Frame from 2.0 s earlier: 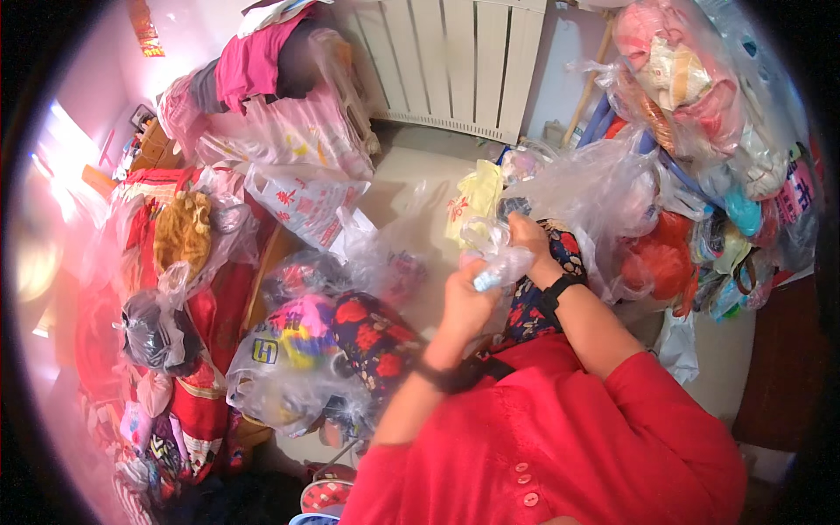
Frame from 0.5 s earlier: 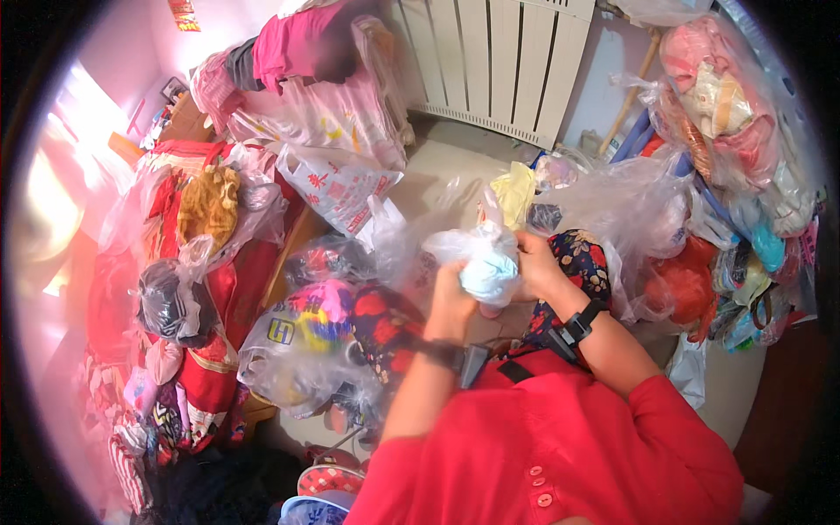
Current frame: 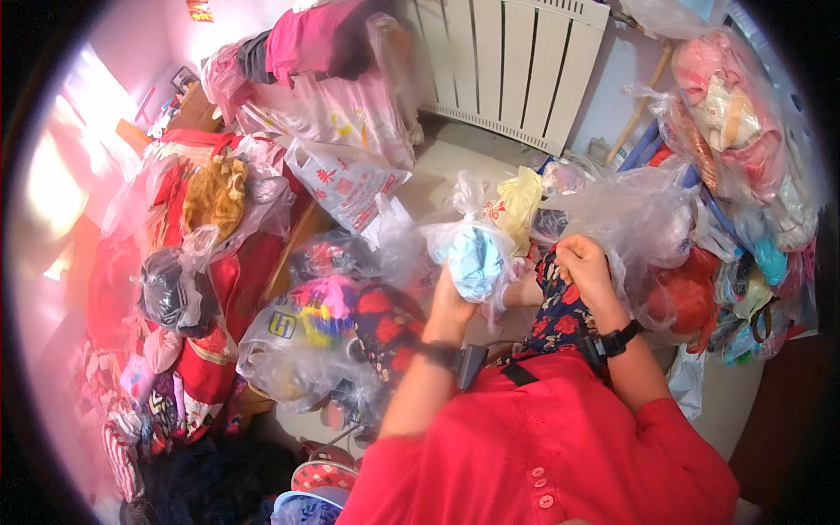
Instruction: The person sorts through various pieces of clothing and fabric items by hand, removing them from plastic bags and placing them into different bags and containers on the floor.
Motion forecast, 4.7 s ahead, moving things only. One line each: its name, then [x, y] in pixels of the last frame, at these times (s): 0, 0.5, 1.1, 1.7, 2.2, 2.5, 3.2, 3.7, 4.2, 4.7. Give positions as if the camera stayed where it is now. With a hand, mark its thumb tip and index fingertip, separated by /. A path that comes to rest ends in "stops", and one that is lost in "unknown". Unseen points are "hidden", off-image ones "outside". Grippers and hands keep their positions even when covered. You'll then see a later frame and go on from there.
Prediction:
light blue underwear: [475, 262] [491, 284] [504, 280] [440, 261] [425, 240] [455, 250] [497, 242] [547, 236] [500, 259] [498, 264]
small clear plastic bag: [462, 228] [476, 249] [530, 241] [572, 278] [775, 412] [784, 380] hidden hidden hidden hidden
left hand: [461, 241]/[478, 236] [467, 252]/[490, 249] [502, 272]/[495, 243] [424, 253]/[418, 234] [431, 234]/[430, 222] [437, 239]/[440, 225] [409, 249]/[430, 241] [418, 250]/[423, 241] [501, 239]/[494, 215] [456, 244]/[448, 232]
right hand: [559, 247]/[557, 247] [510, 293]/[505, 254] [537, 273]/[533, 252] [606, 269]/[610, 291] [739, 453]/[729, 460] [645, 369]/[643, 364] [569, 191]/[560, 178] [614, 145]/[596, 138] [525, 197]/[530, 170] [531, 258]/[515, 243]

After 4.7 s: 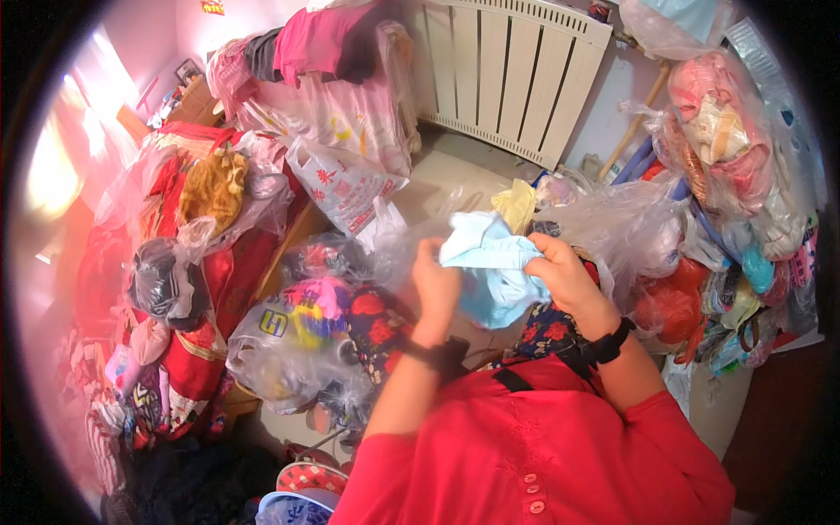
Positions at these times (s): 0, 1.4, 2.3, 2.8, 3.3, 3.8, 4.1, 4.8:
light blue underwear: [495, 268] [525, 262] [509, 294] [440, 293] [451, 286] [474, 283] [445, 285] [502, 280]
left hand: [454, 247]/[446, 235] [459, 255]/[463, 267] [443, 261]/[477, 257] [414, 270]/[463, 255] [386, 255]/[453, 229] [470, 286]/[465, 235] [468, 256]/[473, 235] [459, 284]/[466, 255]
right hand: [527, 262]/[512, 248] [583, 199]/[575, 196] [587, 171]/[570, 160] [560, 209]/[547, 200] [503, 271]/[492, 270] [524, 245]/[514, 244] [514, 267]/[517, 252] [558, 233]/[558, 211]

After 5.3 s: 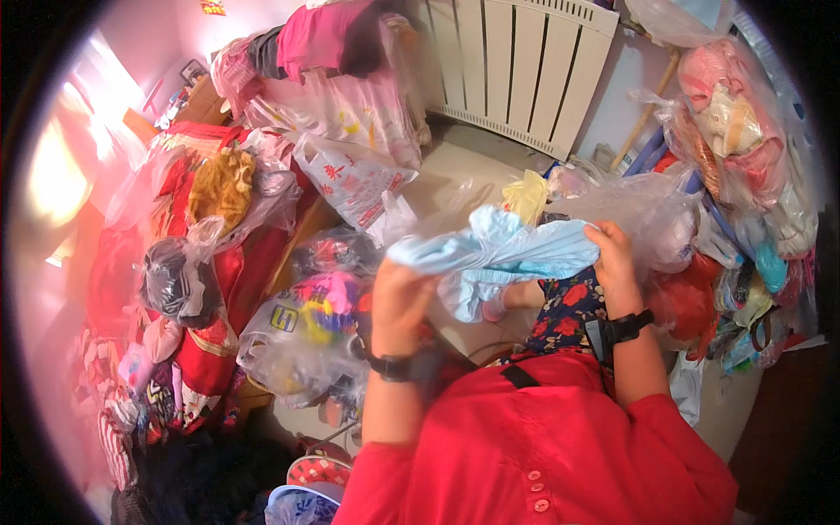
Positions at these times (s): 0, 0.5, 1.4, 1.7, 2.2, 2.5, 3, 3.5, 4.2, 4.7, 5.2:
light blue underwear: [495, 256] [524, 253] [528, 248] [497, 241] [513, 252] [518, 250] [529, 267] [500, 265] [512, 236] [492, 233] [378, 315]
left hand: [432, 268]/[428, 237] [516, 265]/[511, 233] [535, 225]/[536, 210] [509, 252]/[499, 202] [472, 236]/[469, 234] [457, 213]/[470, 218] [513, 275]/[502, 242] [461, 260]/[484, 242] [468, 239]/[478, 231] [449, 268]/[453, 261] [393, 322]/[354, 301]
right hand: [588, 224]/[589, 218] [531, 224]/[521, 219] [550, 211]/[530, 208] [536, 217]/[521, 219] [557, 216]/[562, 213] [572, 199]/[560, 198] [576, 193]/[564, 192] [594, 178]/[589, 177] [519, 249]/[511, 223] [527, 175]/[506, 178] [419, 340]/[381, 323]

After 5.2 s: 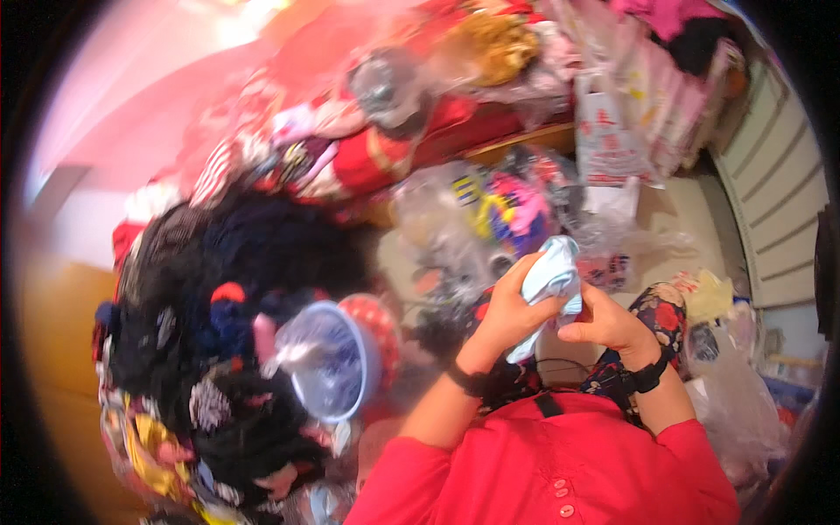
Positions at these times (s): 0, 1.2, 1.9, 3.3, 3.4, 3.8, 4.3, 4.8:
pale yellow plastic bag: [709, 297] [709, 297] [690, 300] [630, 307] [625, 319] [611, 331] [613, 315] [604, 341]
white cloth: hidden hidden hidden [640, 315] [643, 334] [637, 344] [632, 341] [615, 363]
left hand: [556, 299]/[546, 252] [528, 332]/[534, 324] [635, 274]/[640, 272] [584, 271]/[594, 265] [567, 285]/[576, 280] [537, 285]/[547, 281] [575, 310]/[588, 306] [638, 337]/[639, 327]
right hand: [558, 333]/[546, 288] [705, 348]/[703, 348] [690, 310]/[690, 317] [678, 347]/[680, 358] [673, 369]/[674, 380] [670, 400]/[669, 418] [655, 386]/[660, 398] [651, 398]/[654, 412]

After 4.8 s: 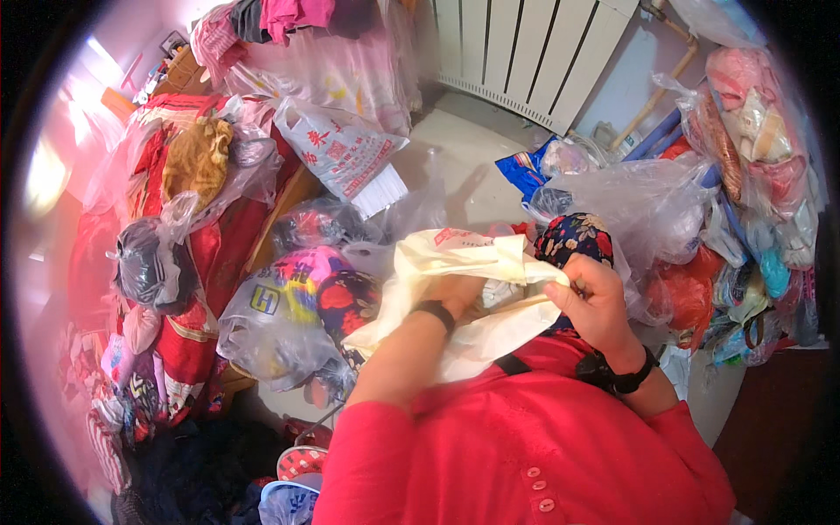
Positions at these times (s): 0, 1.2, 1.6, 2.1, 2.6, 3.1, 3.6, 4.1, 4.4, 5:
pale yellow plastic bag: [459, 295] [467, 284] [469, 278] [488, 294] [500, 288] [784, 333] [719, 401] [619, 377] stops
white cloth: [500, 293] [404, 335] [429, 341] hidden hidden hidden hidden hidden hidden hidden
left hand: [492, 257]/[487, 251] [373, 304]/[385, 279] [410, 297]/[417, 266] [418, 270]/[391, 233] [479, 247]/[486, 228] [472, 229]/[479, 209] [477, 220]/[479, 215] [431, 225]/[435, 222] [433, 189]/[436, 188] [455, 161]/[457, 161]
right hand: [550, 282]/[566, 287] [556, 252]/[561, 250] [560, 268]/[567, 267] [554, 260]/[560, 260] [482, 283]/[491, 232] [765, 339]/[787, 292] [739, 390]/[748, 379] [632, 387]/[636, 386] [559, 217]/[557, 220] [535, 194]/[535, 195]

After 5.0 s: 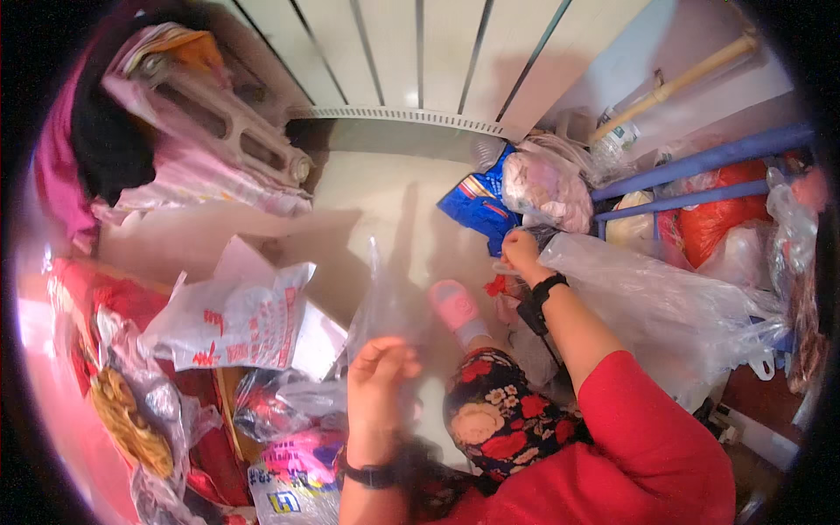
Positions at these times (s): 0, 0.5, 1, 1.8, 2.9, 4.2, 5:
blue printed tote bag: [479, 203] [479, 203] [475, 212] [521, 261] [402, 490] [490, 494] [500, 479]
left hand: [398, 345]/[400, 340] [402, 356]/[405, 349] [380, 368]/[384, 365] [416, 371]/[418, 363] outside/[326, 513] outside/[360, 511] outside/[397, 511]
right hand: [505, 240]/[504, 241] [493, 207]/[494, 203] [493, 234]/[500, 217] [540, 238]/[537, 248] unknown

